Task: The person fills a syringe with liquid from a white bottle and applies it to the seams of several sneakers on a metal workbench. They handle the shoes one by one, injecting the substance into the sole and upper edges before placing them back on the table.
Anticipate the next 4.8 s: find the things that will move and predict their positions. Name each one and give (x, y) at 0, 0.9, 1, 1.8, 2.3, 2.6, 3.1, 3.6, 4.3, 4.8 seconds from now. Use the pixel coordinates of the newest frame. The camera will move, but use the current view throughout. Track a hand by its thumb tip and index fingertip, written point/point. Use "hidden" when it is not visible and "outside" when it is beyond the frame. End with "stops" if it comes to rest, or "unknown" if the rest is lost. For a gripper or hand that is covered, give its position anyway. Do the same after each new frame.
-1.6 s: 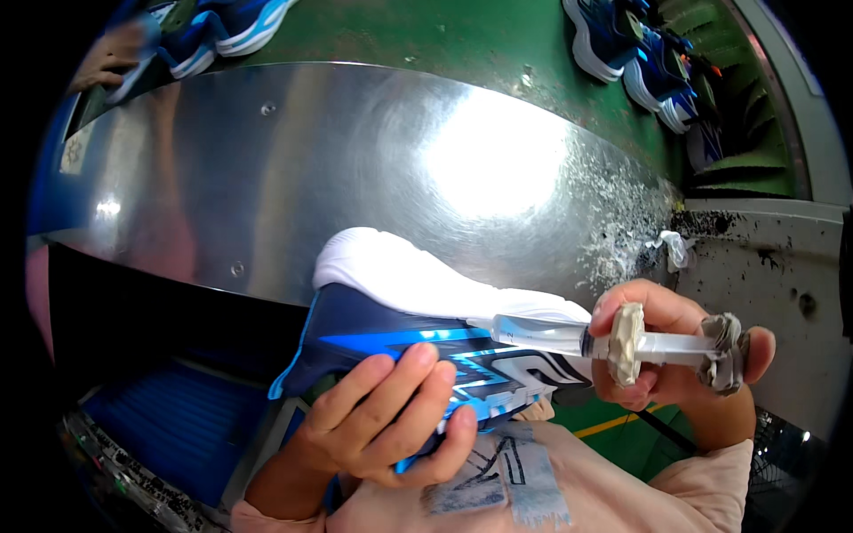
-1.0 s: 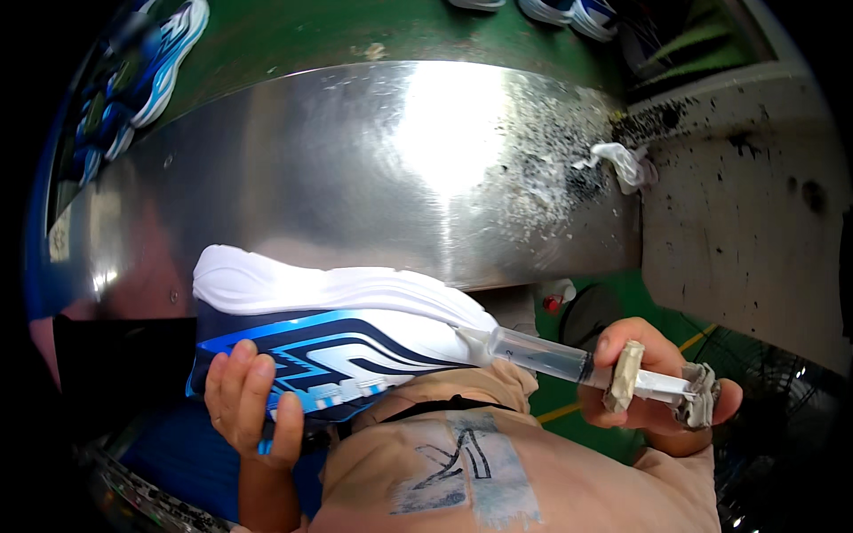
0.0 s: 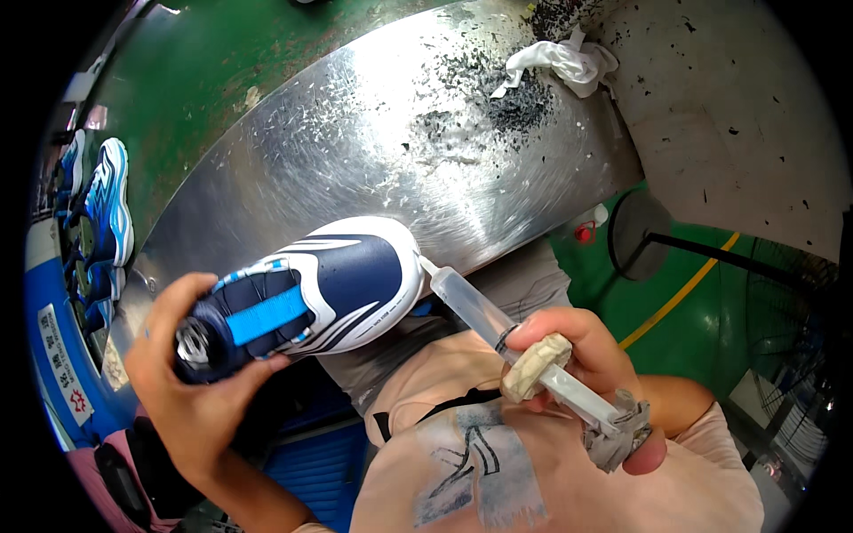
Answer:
clear syringe with taped grips: (517, 349) (563, 168) (532, 177) (526, 228) (473, 263) (464, 301) (575, 180) (496, 195) (498, 188) (490, 192)
blue and white sneaker: (304, 296) (241, 287) (249, 290) (272, 317) (267, 323) (264, 321) (211, 266) outside outside outside
left hand: (277, 354)/(209, 272) (229, 387)/(176, 285) (223, 376)/(192, 268) (275, 378)/(224, 312) (275, 381)/(226, 323) (273, 384)/(223, 321) (206, 325)/(160, 249) (224, 31)/outside outside/(220, 8) (193, 45)/(178, 47)
right hand: (666, 491)/(513, 327) (601, 349)/(533, 128) (533, 311)/(514, 135) (607, 359)/(503, 192) (713, 198)/(438, 239) (738, 265)/(431, 271) (748, 307)/(530, 156) (489, 303)/(489, 174) (486, 302)/(483, 179) (486, 307)/(478, 181)

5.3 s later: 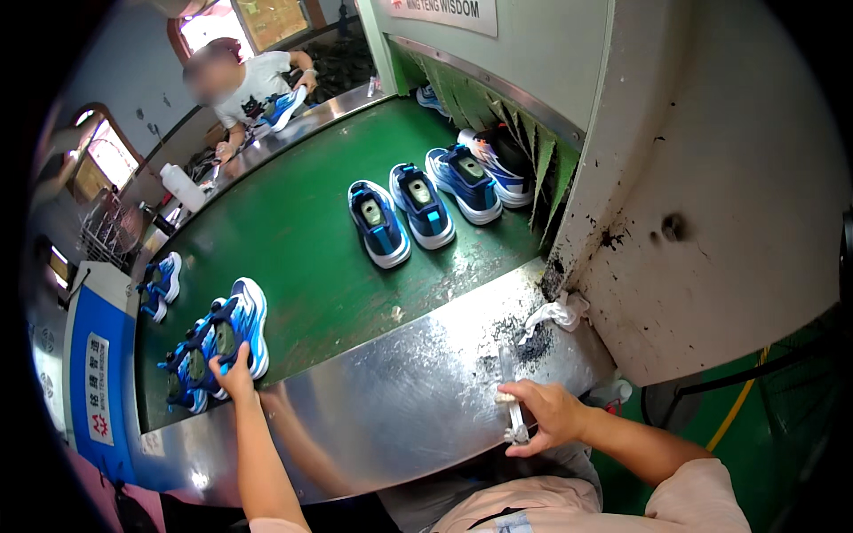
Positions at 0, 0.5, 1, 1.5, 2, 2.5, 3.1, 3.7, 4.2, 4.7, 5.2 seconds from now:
clear syringe with taped grips: (510, 393) (518, 416) (551, 382) (518, 414) (533, 391) (376, 425) (293, 436) (332, 441) (417, 475) (481, 477) (513, 449)
blue and white sneaker: (243, 330) (311, 407) (381, 405) (378, 412) (379, 451) (375, 458) (368, 464) (364, 464) (365, 462) (372, 466) (384, 461)
left hand: (242, 343)/(226, 352) (316, 452)/(283, 445) (368, 438)/(363, 389) (379, 438)/(375, 405) (394, 482)/(402, 467) (427, 497)/(429, 487) (431, 515)/(426, 497) (422, 514)/(421, 498) (417, 507)/(419, 499) (407, 500)/(408, 490) (390, 489)/(394, 474)
right hand: (509, 451)/(502, 388) (520, 474)/(509, 408) (548, 432)/(541, 365) (514, 455)/(511, 387) (532, 453)/(528, 384) (422, 381)/(358, 414) (248, 376)/(287, 427) (285, 411)/(316, 434) (461, 499)/(418, 462) (582, 460)/(471, 465) (610, 404)/(505, 439)

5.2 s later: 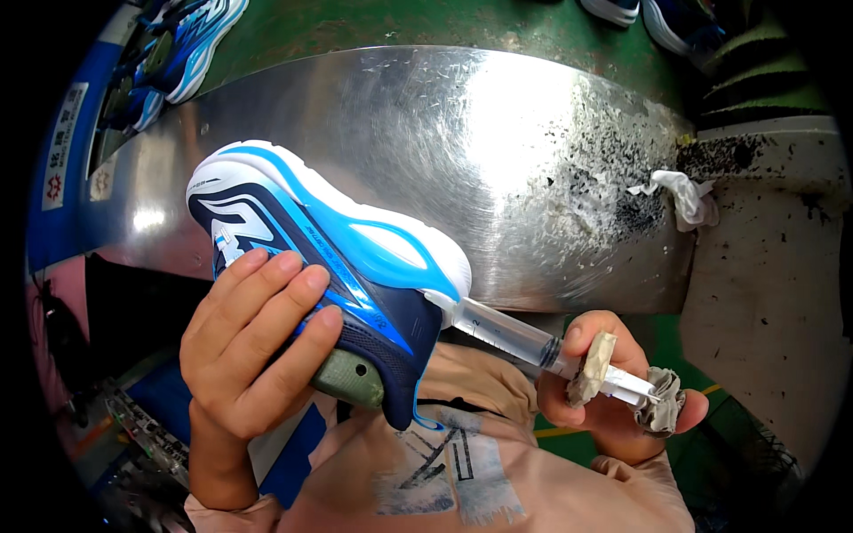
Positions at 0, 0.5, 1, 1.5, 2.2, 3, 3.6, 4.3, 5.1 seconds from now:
clear syringe with taped grips: (562, 362) (557, 365) (596, 340) (573, 386) (515, 221) (463, 414) (612, 401) (563, 385) (487, 159)
blue and white sneaker: (327, 266) (381, 252) (526, 246) (562, 297) (359, 281) (348, 318) (342, 305) (425, 212) (315, 167)
left hand: (316, 332)/(333, 311) (318, 311)/(344, 246) (418, 299)/(455, 151) (480, 254)/(433, 127) (365, 353)/(395, 308) (335, 368)/(305, 388) (313, 355)/(261, 336) (306, 245)/(311, 134) (296, 125)/(257, 99)
right hand: (727, 405)/(561, 337) (692, 437)/(557, 338) (695, 420)/(540, 305) (608, 525)/(541, 342) (668, 206)/(512, 202) unknown

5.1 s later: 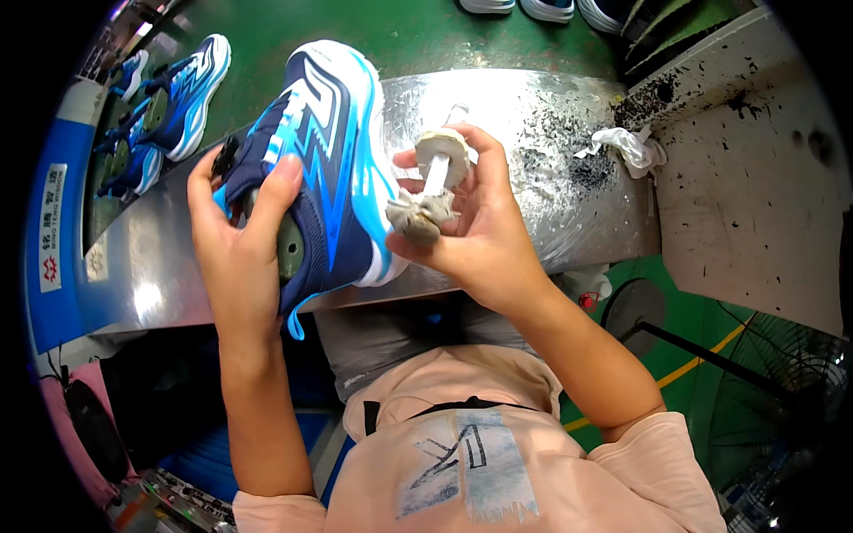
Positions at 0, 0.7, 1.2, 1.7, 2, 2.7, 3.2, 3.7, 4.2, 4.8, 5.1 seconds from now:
clear syringe with taped grips: (443, 157) (421, 157) (561, 215) (550, 252) (524, 237) (550, 271) (569, 211) (564, 225) (553, 217) (626, 229) (588, 243)
blue and white sneaker: (313, 173) (317, 178) (350, 175) (337, 173) (335, 176) (333, 180) outside outside stops
blue and white sneaker: (189, 96) (189, 96) (189, 96) (189, 96) (189, 96) (189, 96) (189, 96) (193, 85) (208, 127) (298, 217) (351, 294)
left hand: (288, 159)/(249, 147) (283, 151)/(250, 143) (283, 138)/(264, 139) (267, 156)/(254, 156) (264, 163)/(257, 164) (254, 175)/(258, 168) outside (195, 80)/(164, 75) (184, 147)/(165, 134) (274, 260)/(288, 144) (375, 360)/(384, 330)
right hand: (391, 247)/(444, 127) (383, 223)/(417, 127) (516, 317)/(558, 190) (709, 271)/(542, 222) (696, 256)/(514, 210) (681, 292)/(508, 225) (531, 313)/(566, 203) (532, 316)/(564, 211) (520, 311)/(550, 200) (640, 285)/(606, 198) (573, 329)/(581, 228)

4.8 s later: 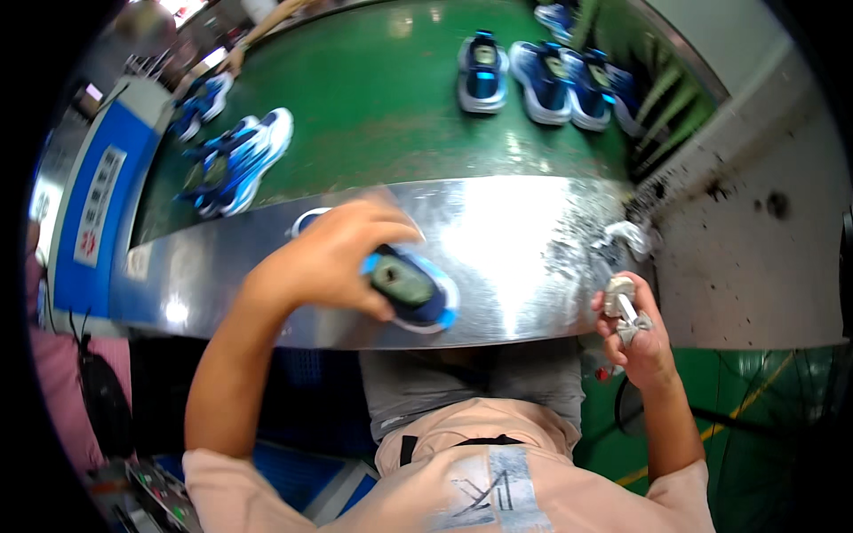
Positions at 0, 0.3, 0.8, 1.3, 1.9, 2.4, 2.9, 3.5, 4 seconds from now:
clear syringe with taped grips: (621, 296) (594, 307) (378, 255) (327, 261) (366, 274) (481, 340) (559, 341) (572, 334) (584, 320)
blue and white sneaker: (386, 273) (418, 334) (411, 330) (431, 332) (424, 334) (407, 336) (414, 325) (441, 306) (503, 289)
left hand: (375, 299)/(402, 221) (443, 378)/(456, 355) (444, 391)/(452, 369) (448, 397)/(455, 373) (442, 397)/(449, 373) (431, 388)/(441, 380) (426, 369)/(434, 354) (439, 352)/(423, 303) (470, 295)/(479, 237)
right hand: (628, 331)/(610, 276) (582, 364)/(591, 298) (481, 97)/(360, 232) (328, 123)/(313, 249) (373, 147)/(360, 262) (612, 323)/(478, 332) (676, 301)/(545, 339) (678, 327)/(544, 329) (667, 334)/(546, 320)

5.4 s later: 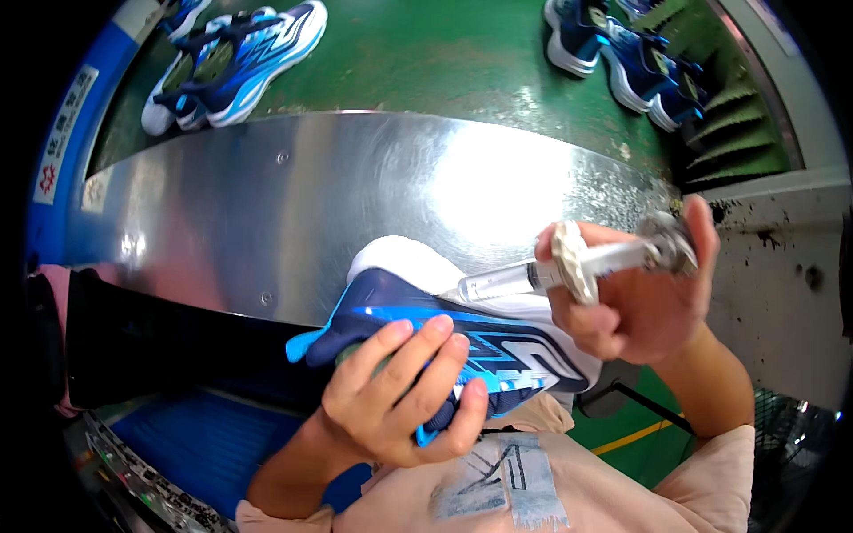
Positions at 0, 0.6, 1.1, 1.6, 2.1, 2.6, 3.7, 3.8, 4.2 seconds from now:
clear syringe with taped grips: (553, 272) (641, 370) (671, 386) (662, 383) (638, 374) (649, 302) (632, 297) (618, 299) (656, 324)
blue and white sneaker: (440, 333) (459, 352) (526, 345) (603, 306) (615, 264) (544, 21) (592, 29) stops
blue and white sneaker: (260, 64) (260, 64) (260, 64) (260, 64) (260, 64) (260, 64) (367, 114) (357, 154) (522, 234)
left hand: (458, 387)/(480, 388) (451, 404)/(455, 416) (439, 387)/(443, 381) (462, 338)/(496, 279) (504, 264)/(511, 174) (513, 30)/outside (320, 135)/(275, 102) (342, 229)/(281, 183) (451, 285)/(534, 169)
right hand: (706, 171)/(534, 257) (799, 355)/(618, 356) (759, 407)/(664, 372) (726, 438)/(626, 367) (664, 464)/(619, 356) (616, 379)/(651, 292) (598, 350)/(622, 279) (592, 352)/(616, 280) (639, 385)/(643, 304)

